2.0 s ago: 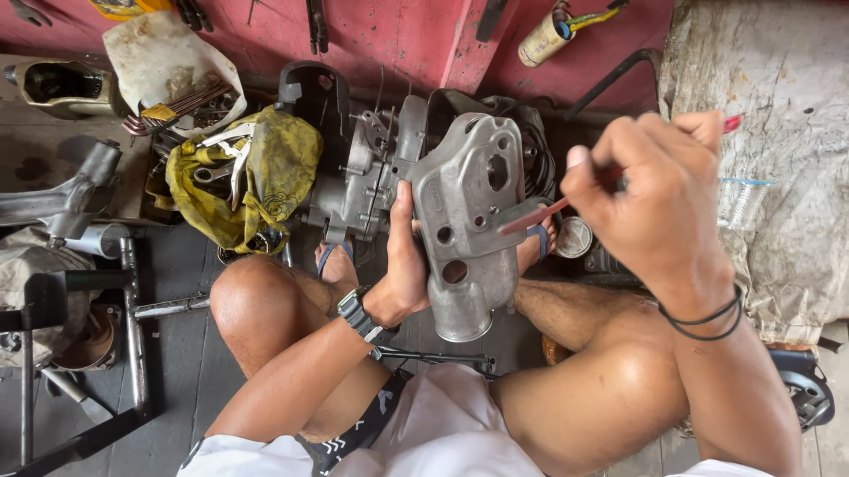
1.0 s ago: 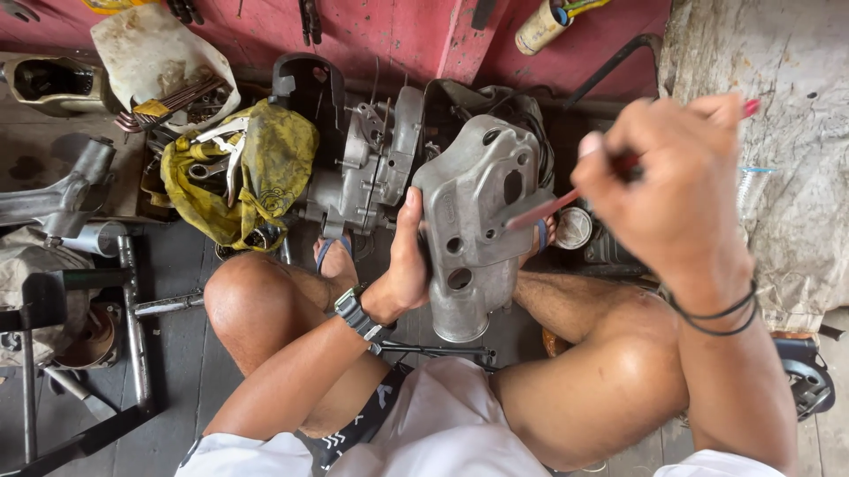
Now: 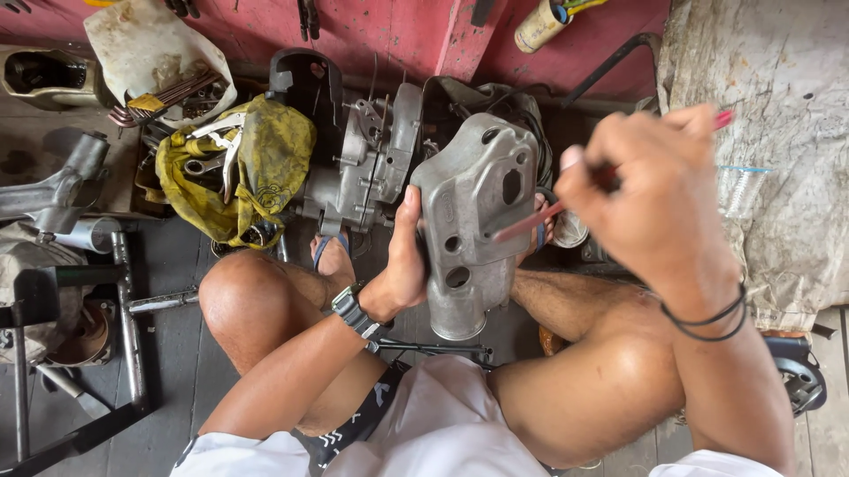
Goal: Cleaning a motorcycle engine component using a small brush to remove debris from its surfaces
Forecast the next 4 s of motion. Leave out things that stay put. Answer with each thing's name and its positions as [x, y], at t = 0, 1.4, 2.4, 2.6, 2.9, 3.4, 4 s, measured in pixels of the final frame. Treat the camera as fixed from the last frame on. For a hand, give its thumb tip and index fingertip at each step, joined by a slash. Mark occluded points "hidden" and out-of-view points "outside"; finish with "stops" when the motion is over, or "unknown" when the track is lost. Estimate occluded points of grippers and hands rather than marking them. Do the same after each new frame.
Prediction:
small red-handled wire brush: [604, 178] [592, 195] [595, 190] [635, 162] [638, 156] [617, 174] [633, 164]
right hand: [575, 147]/[603, 178] [567, 158]/[595, 187] [570, 157]/[598, 182] [594, 135]/[621, 167] [603, 128]/[630, 165] [592, 139]/[622, 173] [606, 130]/[636, 171]

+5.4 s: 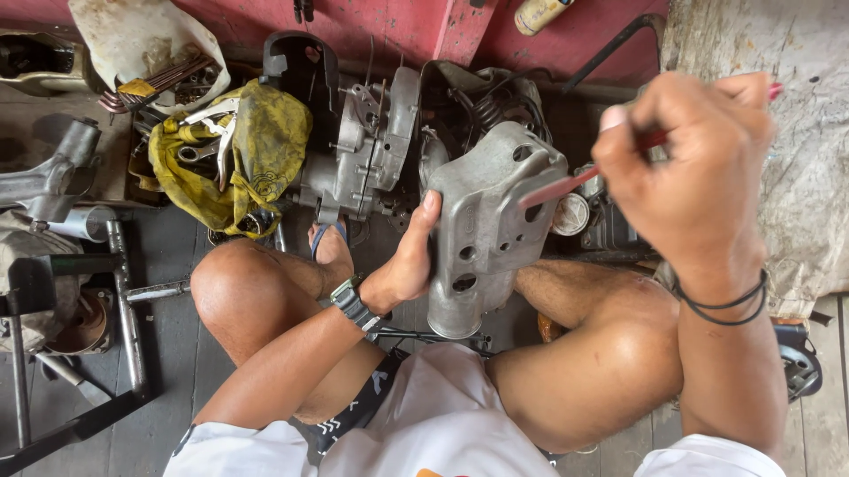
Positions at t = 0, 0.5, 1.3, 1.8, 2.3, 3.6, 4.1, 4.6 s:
small red-handled wire brush: [646, 142] [636, 155] [636, 169] [638, 171] [652, 167] [636, 178] [644, 169] [642, 174]
left hand: [435, 193]/[491, 197] [438, 197]/[491, 201] [464, 224]/[490, 231] [474, 239]/[507, 197] [478, 245]/[513, 199] [468, 228]/[496, 190] [466, 227]/[493, 187] [466, 230]/[484, 183]
right hand: [614, 109]/[646, 153] [603, 115]/[638, 158] [597, 139]/[634, 171] [600, 141]/[637, 173] [610, 141]/[649, 178] [603, 146]/[636, 178] stops

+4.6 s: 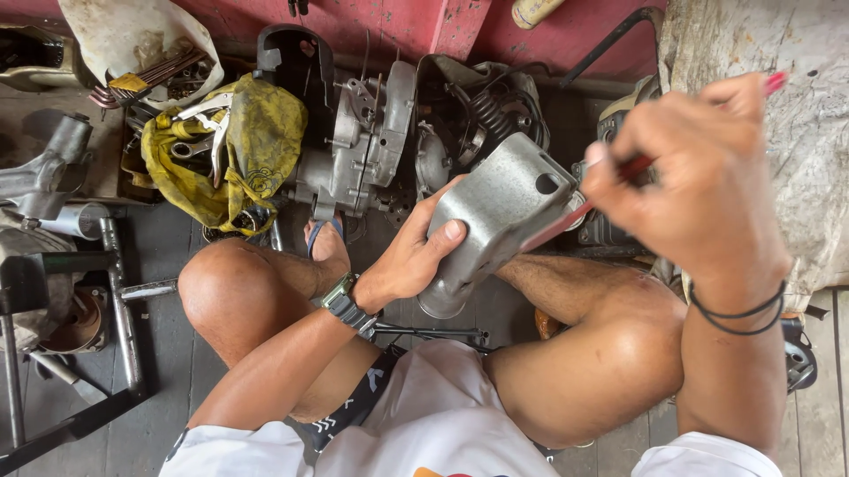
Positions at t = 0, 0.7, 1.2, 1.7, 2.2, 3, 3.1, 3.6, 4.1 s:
small red-handled wire brush: [638, 166] [655, 161] [687, 146] [685, 147] [672, 153] [689, 159] [690, 161] [693, 170] [744, 175]
left hand: [459, 224]/[478, 176] [460, 228]/[495, 186] [457, 227]/[491, 182] [456, 229]/[489, 179] [457, 236]/[489, 179] [478, 239]/[507, 174] [478, 240]/[508, 174] [496, 237]/[523, 168] [526, 242]/[534, 182]
right hand: [602, 134]/[635, 170] [623, 127]/[657, 162] [643, 117]/[674, 155] [646, 117]/[682, 154] [638, 123]/[670, 157] [657, 130]/[687, 166] [658, 127]/[689, 163] [667, 136]/[698, 173] [685, 144]/[726, 183]

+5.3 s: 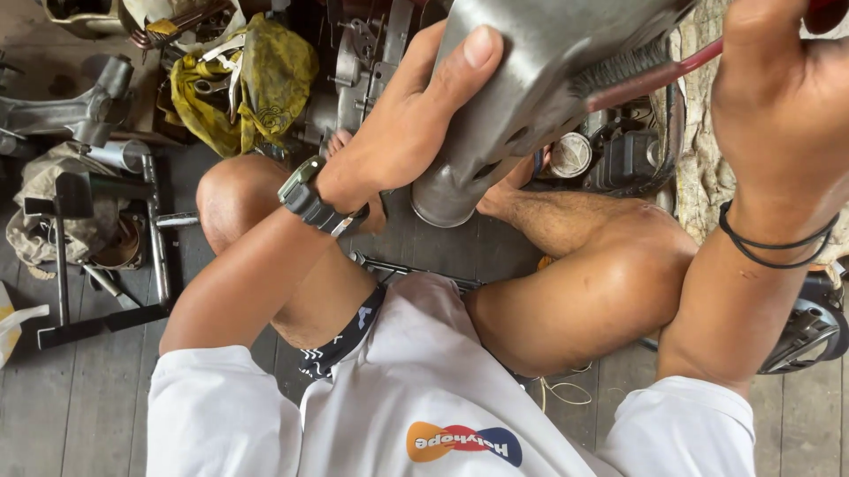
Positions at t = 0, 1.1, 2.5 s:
left hand: [486, 45]/[519, 54] outside/[484, 24] outside/[479, 26]

